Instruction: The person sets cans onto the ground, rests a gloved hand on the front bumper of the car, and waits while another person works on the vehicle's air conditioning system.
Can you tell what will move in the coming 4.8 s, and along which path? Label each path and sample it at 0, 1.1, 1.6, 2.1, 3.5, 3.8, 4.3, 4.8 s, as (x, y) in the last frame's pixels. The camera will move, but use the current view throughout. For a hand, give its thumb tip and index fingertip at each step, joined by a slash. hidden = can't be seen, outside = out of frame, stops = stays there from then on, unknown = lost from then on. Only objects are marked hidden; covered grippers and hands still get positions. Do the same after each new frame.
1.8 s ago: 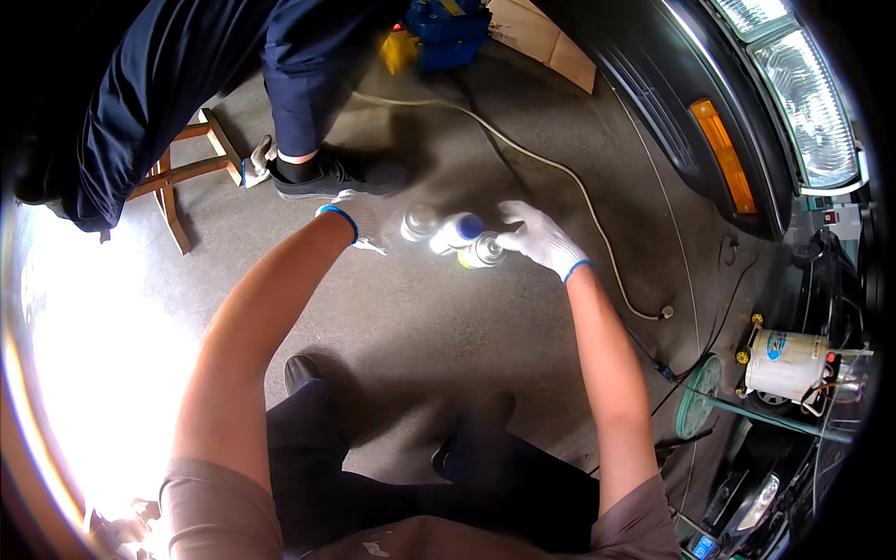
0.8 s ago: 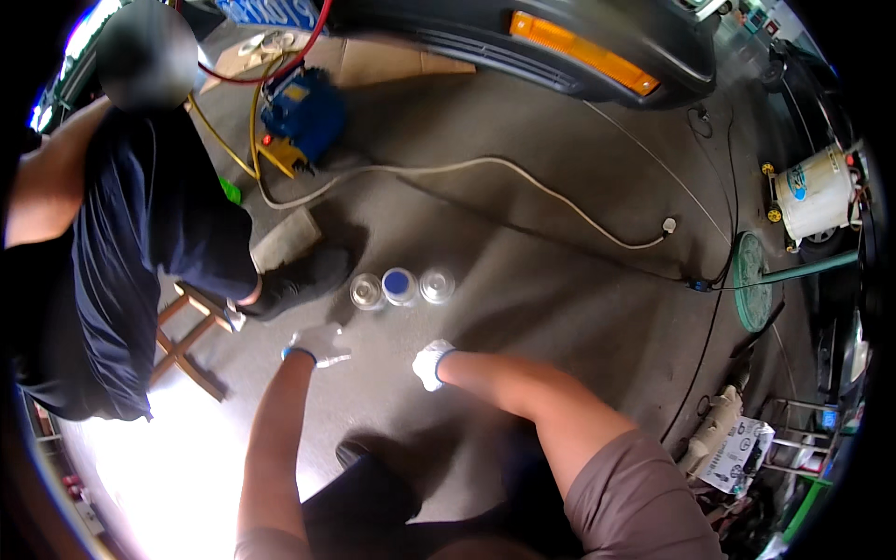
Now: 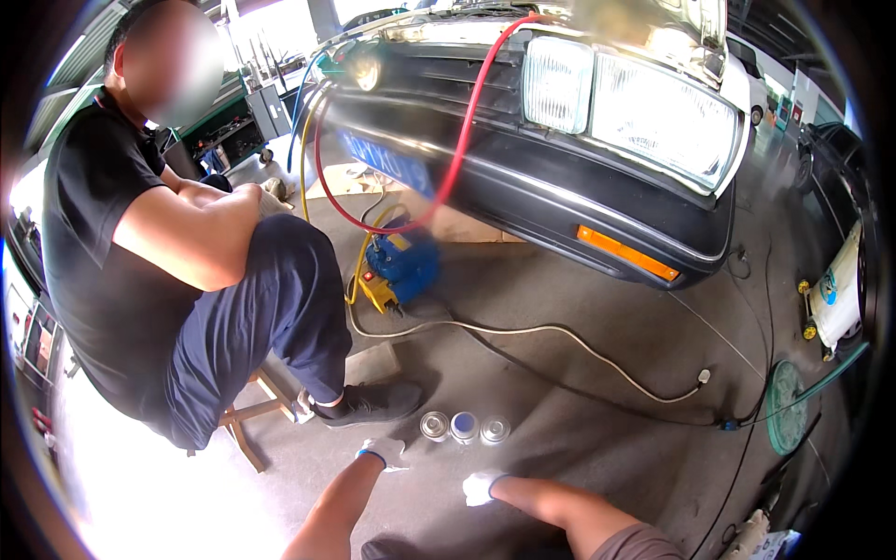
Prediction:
left hand: (409, 468)/(398, 452) (414, 470)/(402, 455) outside (481, 519)/(471, 507) (563, 531)/(555, 510) (548, 535)/(536, 513) stops
right hand: (474, 500)/(477, 496) (477, 504)/(479, 498) (556, 408)/(555, 398) (634, 234)/(613, 203) (625, 234)/(608, 205) (623, 228)/(608, 201) (620, 238)/(603, 201) (620, 239)/(602, 201)

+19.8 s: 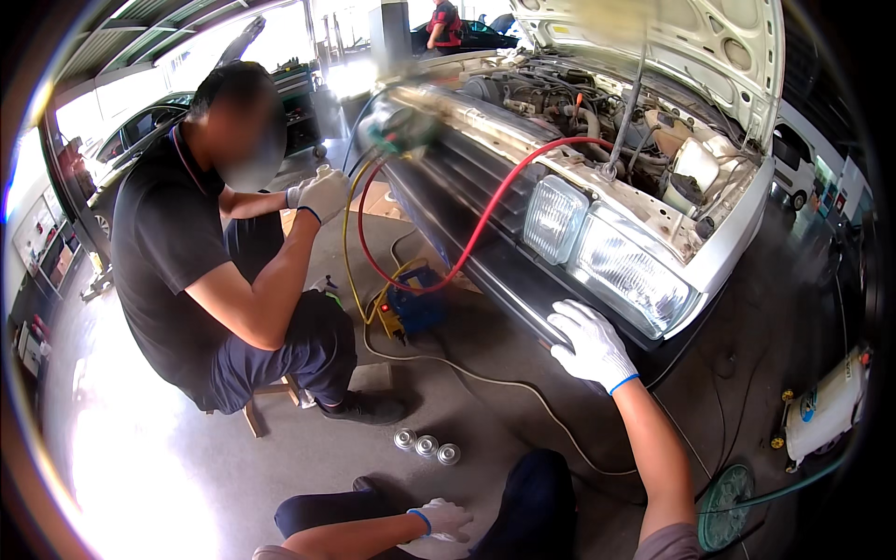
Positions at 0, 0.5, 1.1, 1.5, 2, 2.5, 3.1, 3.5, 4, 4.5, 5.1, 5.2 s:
left hand: (465, 541)/(466, 521) (466, 539)/(464, 522) (467, 538)/(464, 523) (467, 539)/(466, 523) (467, 540)/(466, 525) (477, 530)/(472, 508) (483, 529)/(488, 515) (489, 542)/(493, 527) (492, 538)/(495, 521) (484, 541)/(483, 528) (482, 526)/(479, 520) (482, 526)/(479, 521)
right hand: (561, 347)/(556, 320) (561, 347)/(557, 319) (562, 347)/(558, 319) (561, 347)/(557, 319) (560, 347)/(557, 319) (560, 346)/(556, 319) (558, 345)/(555, 319) (563, 346)/(559, 323) (561, 344)/(557, 320) (565, 337)/(561, 319) (649, 213)/(665, 214) (647, 211)/(664, 213)

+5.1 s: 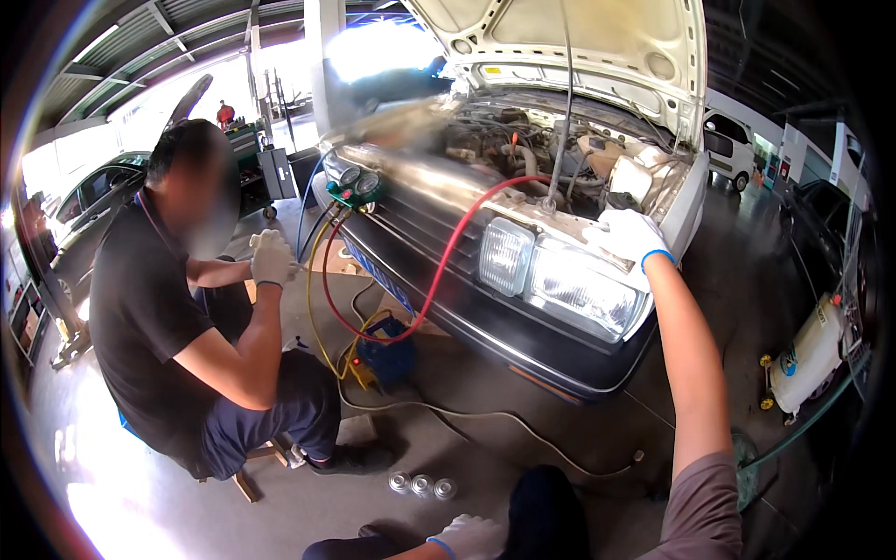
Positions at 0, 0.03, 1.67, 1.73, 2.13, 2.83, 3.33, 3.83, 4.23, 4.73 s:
left hand: (496, 543)/(492, 540) (497, 543)/(492, 540) (494, 546)/(493, 542) (494, 547)/(495, 542) (498, 552)/(494, 546) (501, 553)/(497, 543) (500, 556)/(495, 544) stops
right hand: (591, 234)/(607, 232) (589, 233)/(606, 232) (607, 219)/(615, 219) stops

